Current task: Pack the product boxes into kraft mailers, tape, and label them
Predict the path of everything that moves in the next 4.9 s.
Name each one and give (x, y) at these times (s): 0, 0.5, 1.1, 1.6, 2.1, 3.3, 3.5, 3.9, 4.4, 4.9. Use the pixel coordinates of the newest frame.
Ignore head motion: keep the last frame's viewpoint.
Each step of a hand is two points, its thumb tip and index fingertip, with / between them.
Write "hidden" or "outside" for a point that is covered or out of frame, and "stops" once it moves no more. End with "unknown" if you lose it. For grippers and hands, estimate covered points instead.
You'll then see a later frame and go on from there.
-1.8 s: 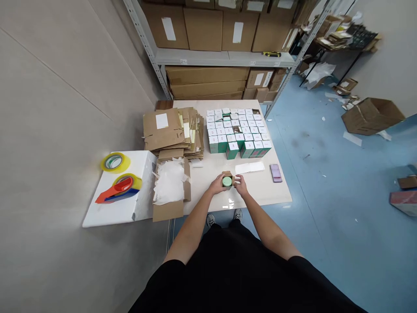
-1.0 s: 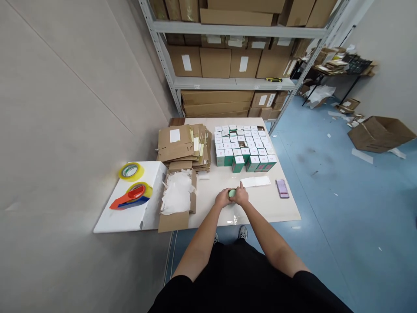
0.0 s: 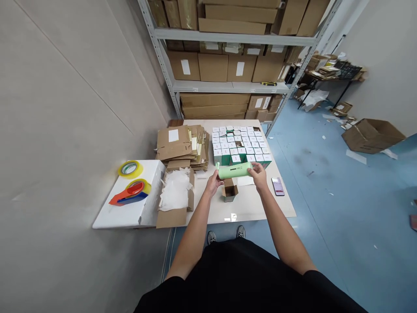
light green bottle: (235, 170) (234, 168) (229, 160) (232, 155) (232, 151) (234, 152) (234, 150) (231, 151) (232, 154) (231, 154)
left hand: (217, 168)/(224, 171) (222, 159)/(224, 153) (219, 146)/(221, 140) (223, 139)/(227, 136) (232, 140)/(230, 133) (236, 145)/(221, 128) (239, 147)/(221, 128) (234, 145)/(218, 131) stops
right hand: (248, 167)/(251, 164) (247, 169)/(240, 175) (240, 173)/(230, 173) (237, 171)/(236, 166) (235, 168)/(233, 156) (232, 167)/(240, 148) (232, 166)/(245, 146) (231, 166)/(242, 147) stops

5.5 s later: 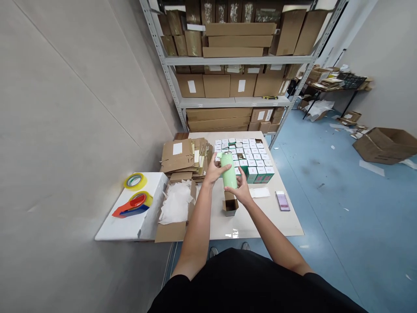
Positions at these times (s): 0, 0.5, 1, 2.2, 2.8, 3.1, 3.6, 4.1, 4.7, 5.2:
light green bottle: (229, 171) (230, 175) (230, 185) (232, 207) (231, 206) hidden hidden hidden hidden hidden
small white and green product box: (231, 205) (231, 205) (231, 205) (233, 206) (231, 206) (231, 207) (231, 206) (231, 207) (229, 206) (212, 195)
left hand: (230, 166)/(217, 151) (231, 170)/(218, 155) (233, 174)/(226, 165) (234, 214)/(234, 201) (226, 199)/(227, 200) (229, 204)/(228, 197) (229, 212)/(230, 204) (229, 211)/(231, 204) (226, 206)/(225, 200) (209, 197)/(208, 191)
right hand: (226, 187)/(240, 166) (228, 190)/(241, 169) (228, 198)/(240, 178) (236, 201)/(238, 207) (236, 204)/(238, 206) (234, 212)/(233, 205) (235, 210)/(236, 206) (236, 210)/(235, 207) (232, 206)/(232, 204) unknown

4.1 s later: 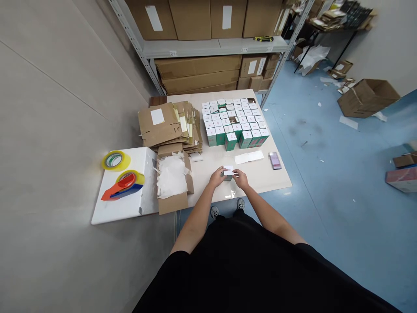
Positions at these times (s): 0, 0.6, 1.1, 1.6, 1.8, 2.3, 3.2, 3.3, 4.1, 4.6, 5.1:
small white and green product box: (228, 173) (226, 172) (207, 165) stops
left hand: (227, 177)/(228, 171) (222, 173)/(221, 168) (204, 167)/(202, 161) (202, 167)/(198, 160) (203, 162)/(200, 154) (217, 156)/(214, 145) (215, 151)/(211, 142) (214, 151)/(208, 142) (222, 147)/(216, 139) (196, 157)/(189, 150) (124, 196)/(121, 191)

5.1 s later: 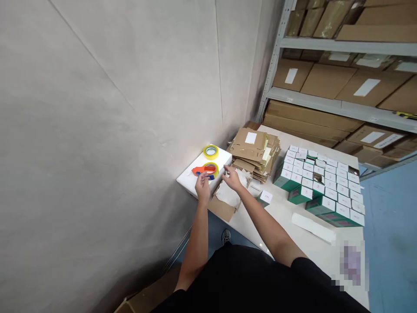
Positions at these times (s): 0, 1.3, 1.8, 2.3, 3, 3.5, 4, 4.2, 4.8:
orange and blue tape dispenser with yellow tape: (207, 170) (307, 204) (322, 250) (324, 258) (328, 270) stops
left hand: (207, 177)/(207, 172) (281, 178)/(280, 173) (304, 199)/(303, 193) (309, 203)/(307, 196) (280, 185)/(275, 174) (244, 162)/(241, 155) (240, 154)/(238, 153) (239, 152)/(237, 153) (240, 150)/(237, 150)
right hand: (223, 175)/(222, 166) (300, 213)/(304, 206) (320, 258)/(319, 254) unknown

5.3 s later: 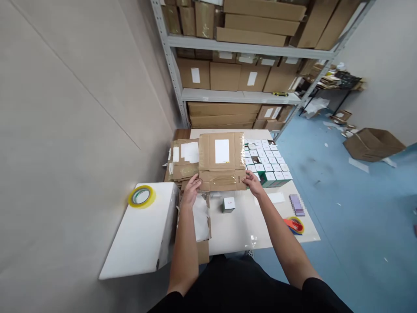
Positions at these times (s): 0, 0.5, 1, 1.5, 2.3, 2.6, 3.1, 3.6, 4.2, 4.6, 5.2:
kraft mailer carton with white label: (222, 162) (261, 177) (267, 192) (259, 212) (262, 209) (262, 207) (258, 210) stops
left hand: (202, 181)/(199, 174) (247, 190)/(241, 177) (259, 212)/(249, 194) (254, 224)/(251, 209) (251, 196)/(240, 189) (250, 197)/(243, 190) (249, 207)/(241, 197) (248, 208)/(246, 200) stops
right hand: (242, 180)/(243, 173) (286, 200)/(284, 186) (296, 212)/(290, 197) (273, 229)/(267, 217) (283, 224)/(278, 219) (282, 223)/(279, 215) (276, 222)/(276, 209) (275, 221)/(274, 211) (274, 218)/(275, 210) stops

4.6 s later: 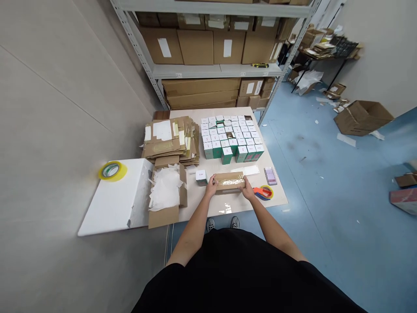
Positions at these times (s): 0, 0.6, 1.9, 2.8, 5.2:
left hand: (218, 181)/(216, 174) (218, 180)/(215, 175) (218, 181)/(214, 176) (220, 180)/(215, 177) (221, 186)/(214, 189)

